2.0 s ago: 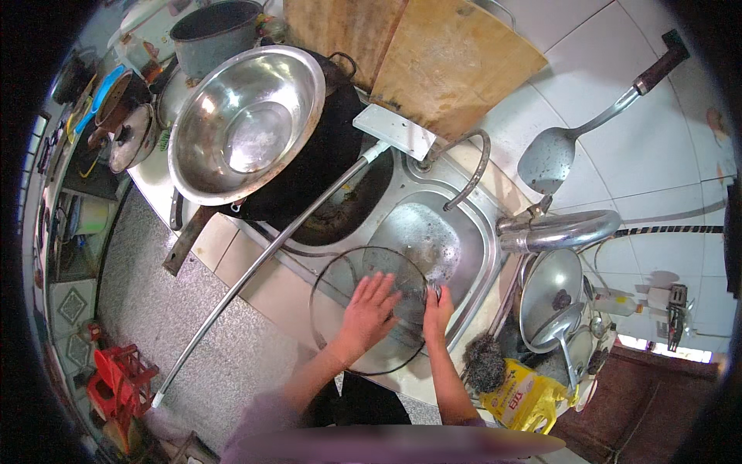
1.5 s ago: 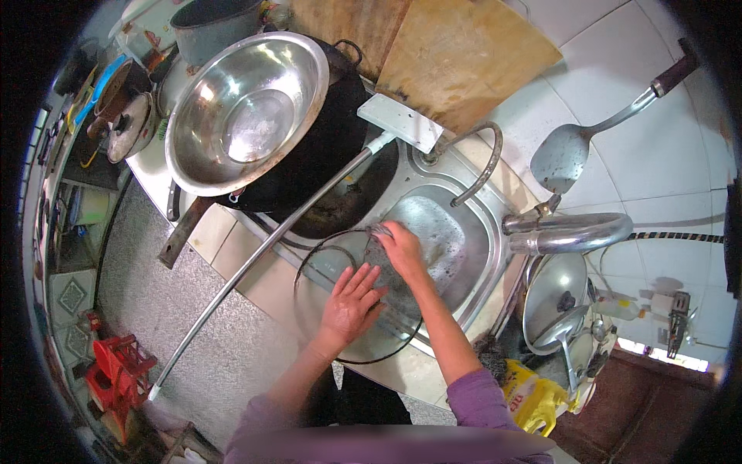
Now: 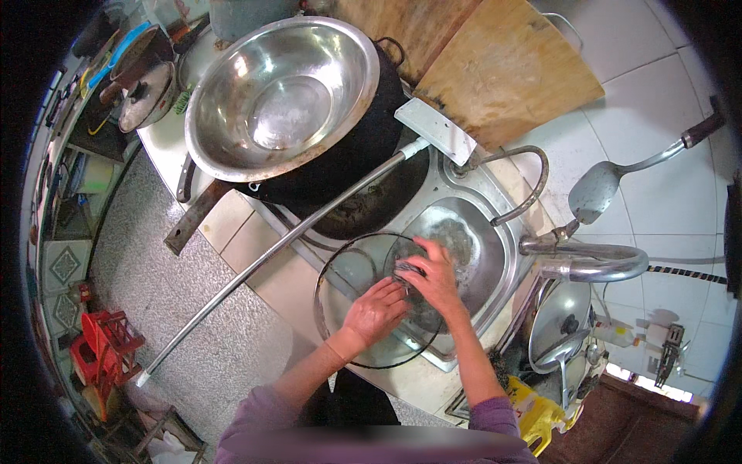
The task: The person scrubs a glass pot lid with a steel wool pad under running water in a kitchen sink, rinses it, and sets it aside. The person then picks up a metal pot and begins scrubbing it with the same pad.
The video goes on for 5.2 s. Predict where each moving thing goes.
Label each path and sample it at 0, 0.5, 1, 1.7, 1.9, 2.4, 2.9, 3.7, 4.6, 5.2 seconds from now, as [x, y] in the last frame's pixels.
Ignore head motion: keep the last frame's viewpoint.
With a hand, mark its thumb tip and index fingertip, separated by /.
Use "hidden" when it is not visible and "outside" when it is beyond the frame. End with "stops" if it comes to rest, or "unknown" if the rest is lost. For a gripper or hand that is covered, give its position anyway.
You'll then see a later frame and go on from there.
glass pot lid: [380, 300] [382, 301] [383, 300] [383, 298] [384, 298] [382, 296] [388, 293] [380, 303] [371, 289] [444, 302]
small steel wool pad: [406, 269] [446, 239] [401, 235] [425, 244] [444, 273] [444, 276] [441, 256] [400, 229] [428, 290] [499, 338]
left hand: [404, 316]/[406, 307] [405, 314]/[409, 306] [407, 312]/[412, 303] [401, 309]/[413, 298] [402, 310]/[413, 299] [399, 305]/[414, 294] [403, 301]/[415, 290] [392, 306]/[403, 284] [386, 287]/[396, 267] [382, 305]/[373, 266]
right hand: [408, 271]/[416, 260] [441, 247]/[448, 243] [405, 240]/[410, 230] [429, 251]/[432, 245] [440, 271]/[442, 266] [441, 277]/[443, 272] [440, 265]/[446, 257] [400, 231]/[405, 226] [425, 282]/[424, 285] [483, 337]/[485, 324]

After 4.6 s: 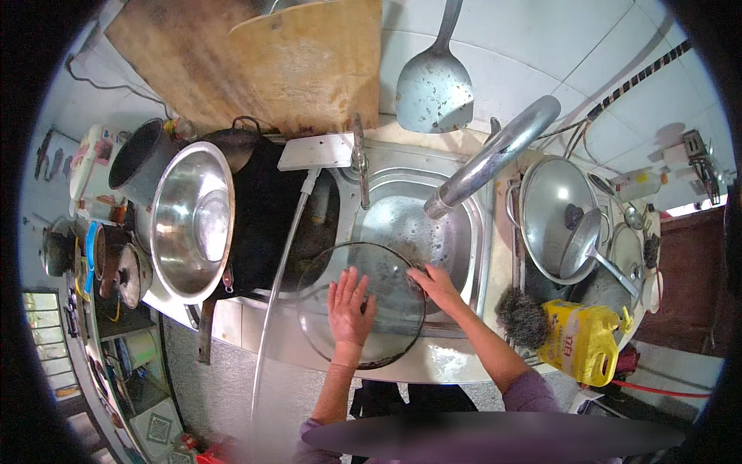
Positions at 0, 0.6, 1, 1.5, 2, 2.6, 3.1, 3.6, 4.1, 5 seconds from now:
glass pot lid: [362, 305] [391, 289] [360, 314] [359, 310] [374, 296] [377, 305] [376, 300] [393, 296] [408, 300] [415, 296]
small steel wool pad: [416, 274] [469, 290] [381, 370] [386, 318] [321, 285] [343, 250] [315, 304] [353, 280] [359, 282] [372, 267]
left hand: [370, 297]/[365, 277] [340, 321]/[325, 293] [307, 324]/[321, 303] [318, 338]/[326, 321] [346, 334]/[343, 318] [347, 340]/[348, 324] [349, 339]/[349, 322] [356, 321]/[356, 314] [381, 331]/[382, 329] [395, 331]/[398, 328]
right hand: [407, 271]/[412, 272] [448, 300]/[447, 284] [382, 367]/[379, 360] [379, 329]/[383, 314] [332, 286]/[327, 274] [340, 260]/[344, 252] [320, 292]/[326, 284] [356, 283]/[362, 275] [362, 277]/[373, 275] [371, 268]/[382, 268]

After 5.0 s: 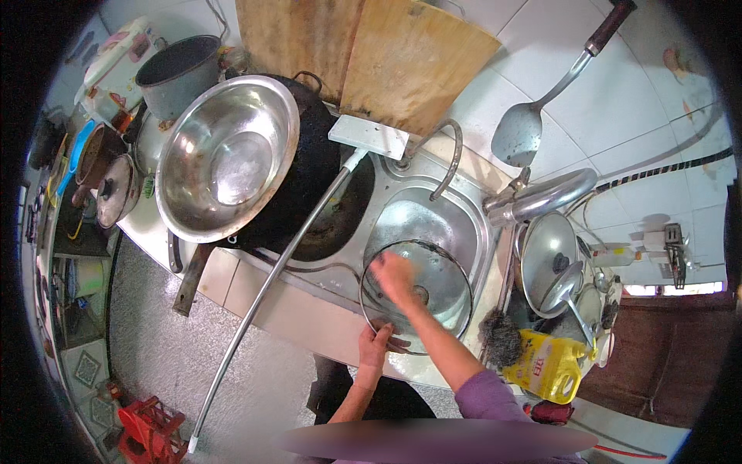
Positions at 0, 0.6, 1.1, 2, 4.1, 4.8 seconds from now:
small steel wool pad: [378, 260] [371, 291] [395, 256] [467, 305] [383, 280] [384, 280]
left hand: [390, 326]/[391, 324] [384, 324]/[386, 321] [402, 336]/[404, 333] [376, 325]/[372, 319] [399, 338]/[398, 336] [398, 339]/[397, 337]
right hand: [378, 261]/[386, 264] [376, 289]/[382, 286] [388, 265]/[397, 265] [465, 308]/[472, 299] [385, 293]/[381, 276] [389, 285]/[389, 273]

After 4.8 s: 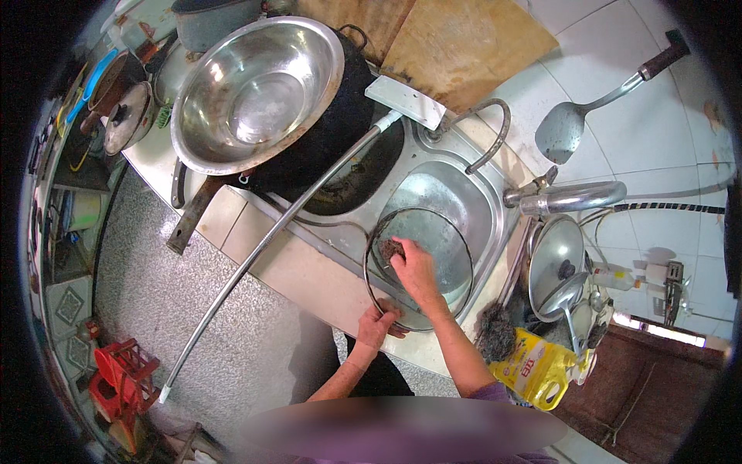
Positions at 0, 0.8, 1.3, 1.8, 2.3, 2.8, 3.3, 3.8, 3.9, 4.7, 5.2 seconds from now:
small steel wool pad: [392, 249] [370, 269] [379, 281] [373, 263] [394, 212] [374, 235] [390, 215] [375, 256] [375, 237] [391, 217] [399, 212]
left hand: [396, 312]/[394, 311] [388, 304]/[393, 305] [392, 306]/[395, 306] [394, 307]/[396, 308] [395, 310]/[398, 311] [395, 311]/[400, 315] [393, 310]/[396, 312] [396, 310]/[399, 312] [396, 310]/[400, 312] [398, 314]/[399, 311] [384, 297]/[380, 299]
right hand: [397, 256]/[398, 243] [374, 277]/[372, 254] [377, 281]/[379, 269] [374, 266]/[381, 263] [395, 213]/[402, 215] [377, 235]/[386, 236] [389, 220]/[397, 218] [379, 255]/[383, 254] [379, 238]/[385, 238] [390, 219]/[399, 219] [396, 217]/[402, 215]

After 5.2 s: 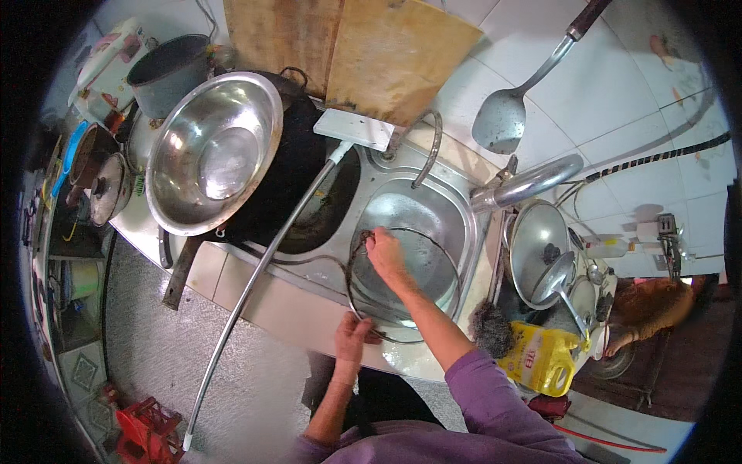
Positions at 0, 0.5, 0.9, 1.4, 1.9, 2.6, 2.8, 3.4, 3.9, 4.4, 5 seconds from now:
glass pot lid: [402, 285] [403, 283] [397, 285] [405, 286] [410, 292] [412, 299] [411, 301] [413, 301] [401, 276] [407, 263] [407, 241]
small steel wool pad: [368, 237] [348, 279] [346, 296] [359, 260] [350, 278] [402, 245] [402, 244] [366, 278] [485, 298] [487, 264] [487, 264]
left hand: [369, 319]/[367, 322] [372, 322]/[370, 322] [359, 314]/[357, 308] [378, 324]/[377, 319] [374, 322]/[370, 317] [388, 343]/[385, 333] [387, 344]/[385, 335] [386, 342]/[384, 338] [379, 314]/[376, 305] [389, 299]/[388, 295] [404, 252]/[392, 239]
right hand: [366, 242]/[371, 238] [350, 283]/[356, 277] [351, 296]/[353, 288] [361, 263]/[366, 257] [358, 280]/[361, 272] [400, 252]/[406, 247] [396, 251]/[403, 247] [367, 282]/[373, 278] [489, 307]/[498, 290] [442, 283]/[438, 278] [395, 274]/[405, 251]

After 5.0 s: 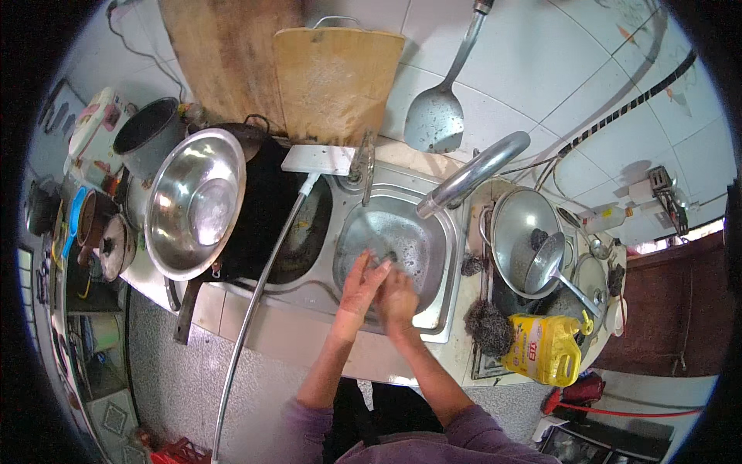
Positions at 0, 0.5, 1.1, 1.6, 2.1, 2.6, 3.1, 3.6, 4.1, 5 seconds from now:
glass pot lid: [386, 255] [378, 261] [379, 259] [370, 255] [372, 254] [389, 253] [414, 265] [410, 243] [400, 260] [366, 252]
left hand: [382, 266]/[372, 255] [361, 264]/[351, 249] [352, 252]/[354, 247] [353, 265]/[350, 251] [350, 244]/[350, 239] [393, 286]/[386, 263] [410, 322]/[403, 300] [367, 289]/[361, 279] [344, 287]/[336, 277] [352, 263]/[342, 243]
right hand: [382, 288]/[387, 265] [418, 228]/[416, 230] [392, 233]/[394, 223] [404, 253]/[407, 249] [408, 239]/[401, 242] [393, 241]/[391, 242] [428, 249]/[433, 239] [430, 234]/[431, 231] [449, 248]/[445, 246] [385, 251]/[384, 255]

